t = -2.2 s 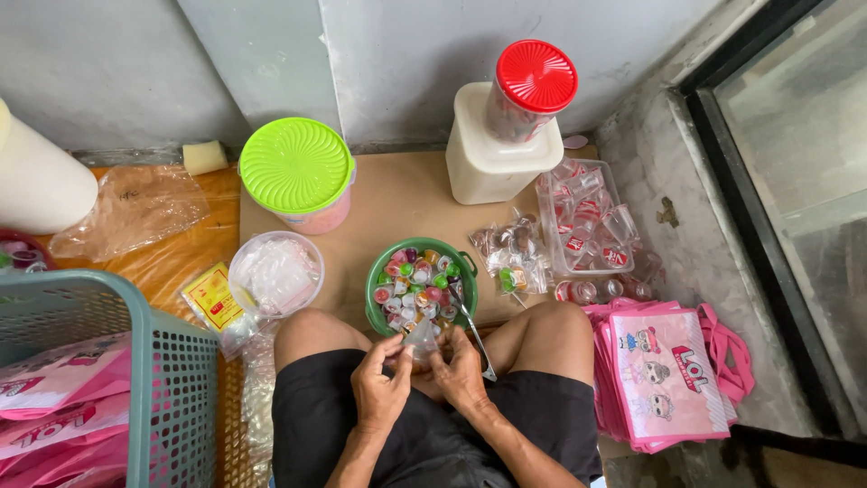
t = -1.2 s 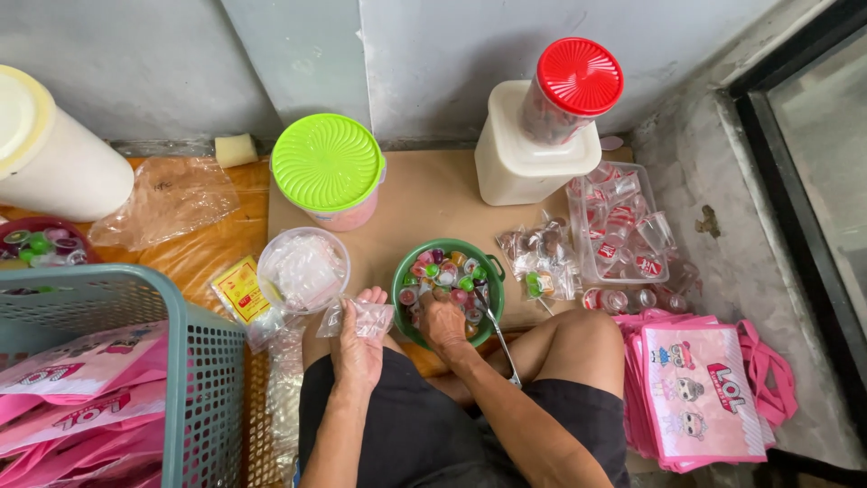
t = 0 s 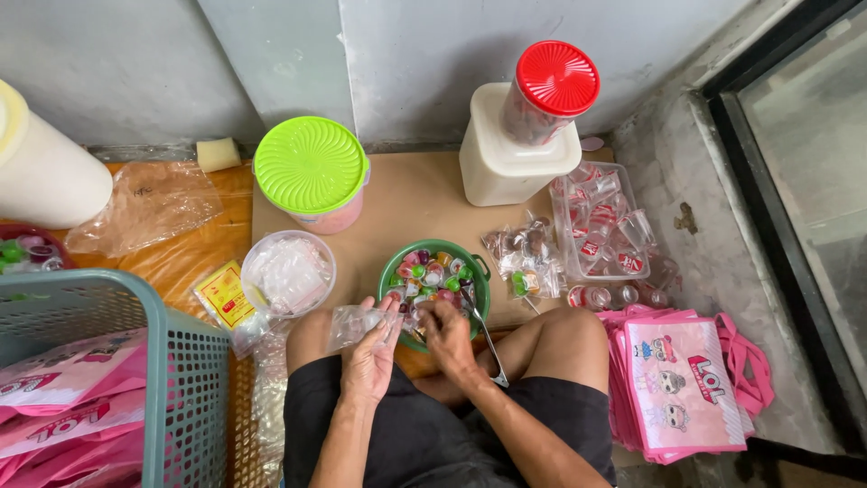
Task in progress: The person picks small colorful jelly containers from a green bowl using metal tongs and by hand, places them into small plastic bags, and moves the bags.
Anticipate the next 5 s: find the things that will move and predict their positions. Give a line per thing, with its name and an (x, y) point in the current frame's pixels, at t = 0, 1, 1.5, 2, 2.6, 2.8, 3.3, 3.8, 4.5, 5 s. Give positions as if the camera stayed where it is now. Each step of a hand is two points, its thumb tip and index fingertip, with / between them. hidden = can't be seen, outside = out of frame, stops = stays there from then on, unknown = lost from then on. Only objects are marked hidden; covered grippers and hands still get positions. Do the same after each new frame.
small clear plastic bag: (363, 327) (379, 325) (395, 320) (394, 318) (385, 320) (387, 320) (385, 320) (387, 320) (381, 314) (384, 311)
pink jelly cup: hidden hidden hidden hidden hidden hidden (438, 301) (414, 327) (386, 293) (392, 313)
left hand: (382, 329)/(372, 300) (383, 313)/(387, 293) (380, 315)/(398, 307) (384, 316)/(395, 297) (379, 311)/(382, 297) (382, 310)/(381, 296) (400, 315)/(384, 302) (406, 316)/(386, 303) (397, 317)/(388, 300) (397, 323)/(387, 298)
right hand: (416, 318)/(413, 316) (408, 330)/(407, 328) (416, 334)/(417, 320) (413, 335)/(416, 335) (436, 303)/(436, 307) (443, 302)/(443, 297) (433, 308)/(440, 292) (410, 330)/(424, 321) (403, 261)/(417, 256) (427, 280)/(432, 270)

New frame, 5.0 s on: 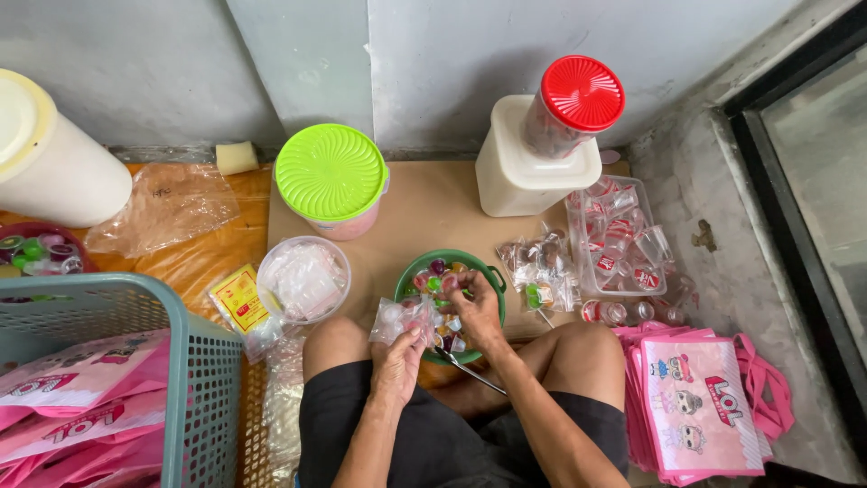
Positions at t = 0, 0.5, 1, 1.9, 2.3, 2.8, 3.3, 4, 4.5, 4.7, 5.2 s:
small clear plastic bag: (404, 321) (410, 326) (413, 329) (426, 331) (437, 331) (451, 334) (462, 359) stops
pink jelly cup: (412, 324) (418, 331) (419, 331) (428, 329) (437, 328) (447, 333) hidden hidden hidden hidden hidden
pink jelly cup: (451, 285) (449, 337) (437, 347) (443, 344) (448, 342) (458, 343) hidden hidden hidden hidden hidden
left hand: (416, 334)/(406, 309) (425, 343)/(408, 314) (424, 343)/(415, 309) (433, 343)/(427, 323) (433, 341)/(434, 329) (439, 345)/(438, 330) (457, 351)/(462, 352) (454, 353)/(453, 349) (458, 354)/(458, 352) (457, 354)/(457, 353) (454, 352)/(443, 341)
right hand: (447, 292)/(452, 282) (445, 344)/(446, 326) (432, 356)/(437, 336) (453, 351)/(451, 346) (461, 352)/(458, 348) (473, 347)/(484, 348) (476, 345)/(482, 333) (466, 347)/(472, 333) (463, 352)/(472, 334) stops

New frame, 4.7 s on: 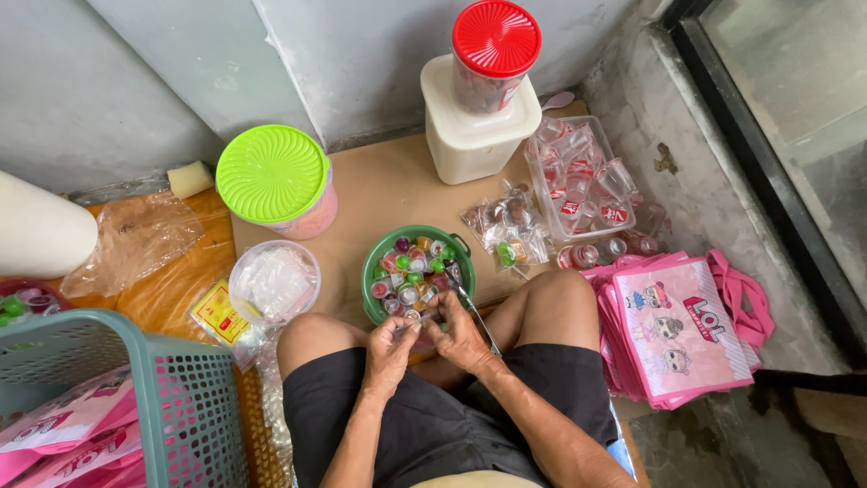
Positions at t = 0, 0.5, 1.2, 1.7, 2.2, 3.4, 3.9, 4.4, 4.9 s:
small clear plastic bag: (421, 335) (423, 332) (421, 332) (416, 330) (422, 332) (420, 336) (420, 335) (422, 328) (457, 312)
left hand: (419, 327)/(421, 326) (418, 325)/(405, 317) (421, 327)/(404, 315) (417, 324)/(396, 313) (410, 323)/(391, 314) (418, 329)/(401, 322) (417, 330)/(401, 329) (409, 321)/(391, 323) (405, 329)/(395, 322)
right hand: (426, 323)/(430, 305) (426, 325)/(434, 307) (428, 326)/(432, 309) (428, 323)/(434, 310) (430, 322)/(437, 301) (425, 332)/(430, 318) (426, 331)/(430, 316) (439, 325)/(445, 314) (464, 306)/(471, 304)

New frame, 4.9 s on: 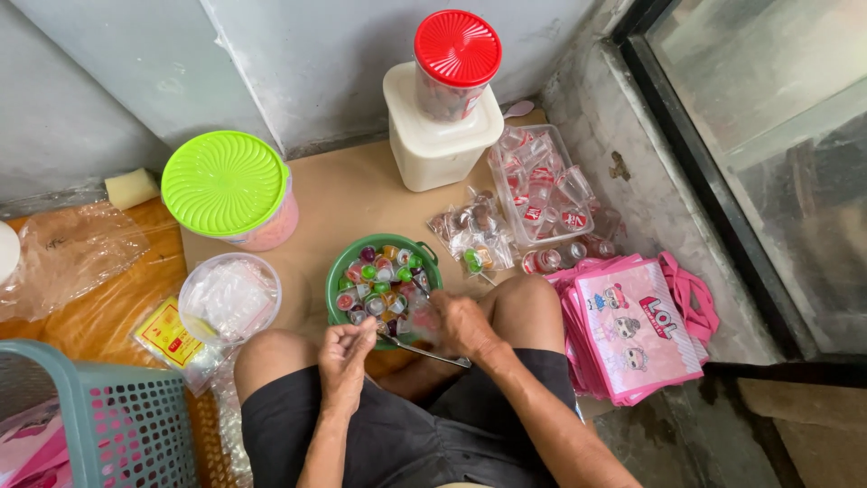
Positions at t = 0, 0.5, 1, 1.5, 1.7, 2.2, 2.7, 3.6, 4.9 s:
small clear plastic bag: (423, 320) (509, 261) (494, 265) stops
small clear plastic bag: hidden hidden hidden hidden hidden (242, 310) (386, 341) (370, 330) (336, 336)
left hand: (370, 340)/(360, 334) (320, 363)/(306, 363) (238, 326)/(234, 324) (266, 325)/(270, 318) (263, 322)/(268, 322) (252, 320)/(252, 306) (363, 367)/(373, 353) (357, 357)/(363, 365) (342, 327)/(345, 323)
right hand: (430, 313)/(437, 311) (518, 249)/(522, 246) (455, 335)/(453, 312) (455, 334)/(457, 311) (453, 335)/(458, 314) (440, 326)/(442, 321) (400, 353)/(399, 354) (400, 340)/(410, 332) (375, 348)/(380, 333)

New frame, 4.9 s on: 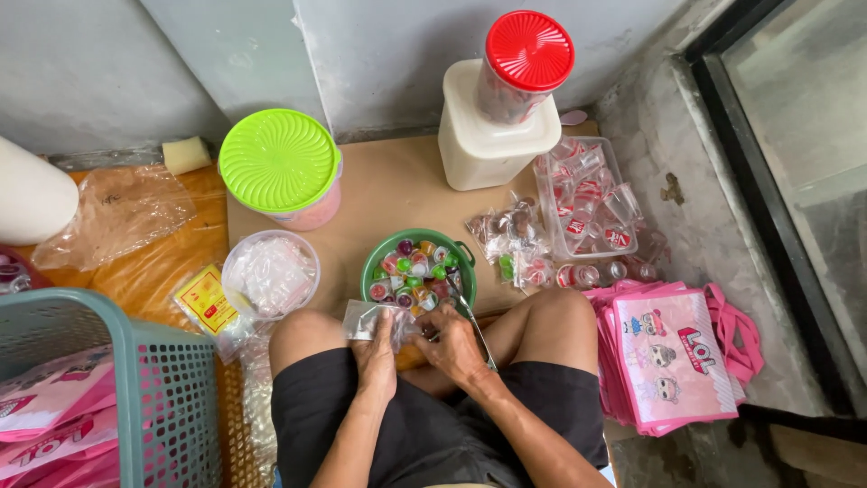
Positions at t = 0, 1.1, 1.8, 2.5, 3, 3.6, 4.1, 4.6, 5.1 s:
small clear plastic bag: (378, 323) (374, 321) (365, 322) (370, 324) (382, 319) (387, 321) (386, 321) (402, 330) (357, 322)
metal tongs: (471, 321) (471, 321) (471, 321) (471, 321) (471, 321) (471, 321) (471, 321) (471, 321) (446, 325)
left hand: (384, 314)/(387, 311) (389, 308)/(391, 301) (376, 308)/(384, 300) (384, 312)/(388, 304) (403, 315)/(398, 302) (393, 316)/(411, 295) (392, 319)/(410, 295) (394, 324)/(407, 300) (359, 323)/(353, 296)
right hand: (415, 339)/(420, 324) (419, 335)/(421, 321) (422, 307)/(416, 302) (434, 322)/(434, 315) (417, 339)/(422, 321) (415, 334)/(417, 328) (416, 335)/(414, 328) (424, 350)/(406, 333) (448, 353)/(460, 316)

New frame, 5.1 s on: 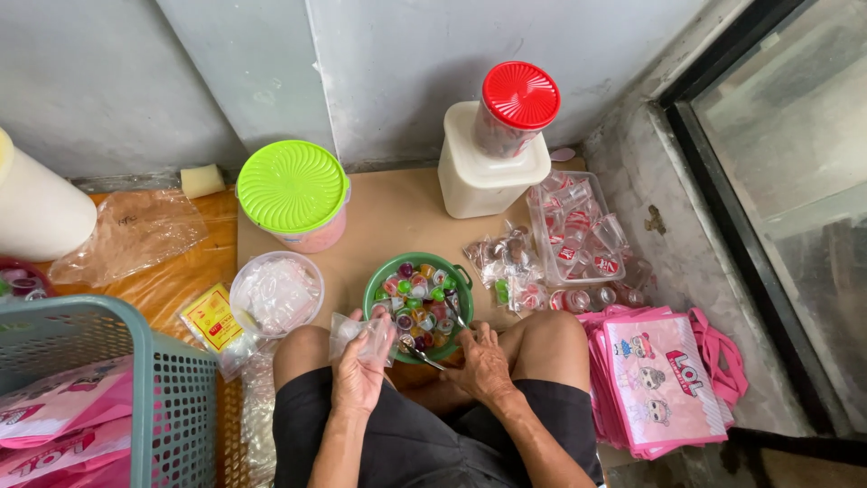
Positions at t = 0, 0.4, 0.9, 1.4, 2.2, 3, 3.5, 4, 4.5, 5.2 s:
small clear plastic bag: (362, 338) (341, 334) (357, 329) (371, 329) (375, 330) (377, 327) (373, 326) (374, 328) (381, 328) (415, 337)
metal tongs: (447, 342) (449, 332) (421, 313) (431, 299) stops
orange jelly cup: hidden hidden hidden hidden (421, 334) (393, 327) (382, 323) (383, 324) (390, 326) (421, 326)
left hand: (364, 338)/(358, 313) (339, 330)/(335, 309) (366, 324)/(355, 310) (360, 319)/(364, 312) (389, 327)/(366, 314) (397, 337)/(373, 319) (395, 332)/(367, 316) (396, 334)/(368, 317) (404, 340)/(375, 318) (393, 347)/(396, 332)
right hand: (446, 374)/(458, 338) (462, 363)/(469, 338) (413, 347)/(442, 305) (416, 321)/(421, 318) (416, 347)/(429, 337) (397, 334)/(404, 330) (404, 356)/(409, 352) (418, 354)/(414, 343) (413, 340)/(410, 337) (444, 335)/(444, 335)

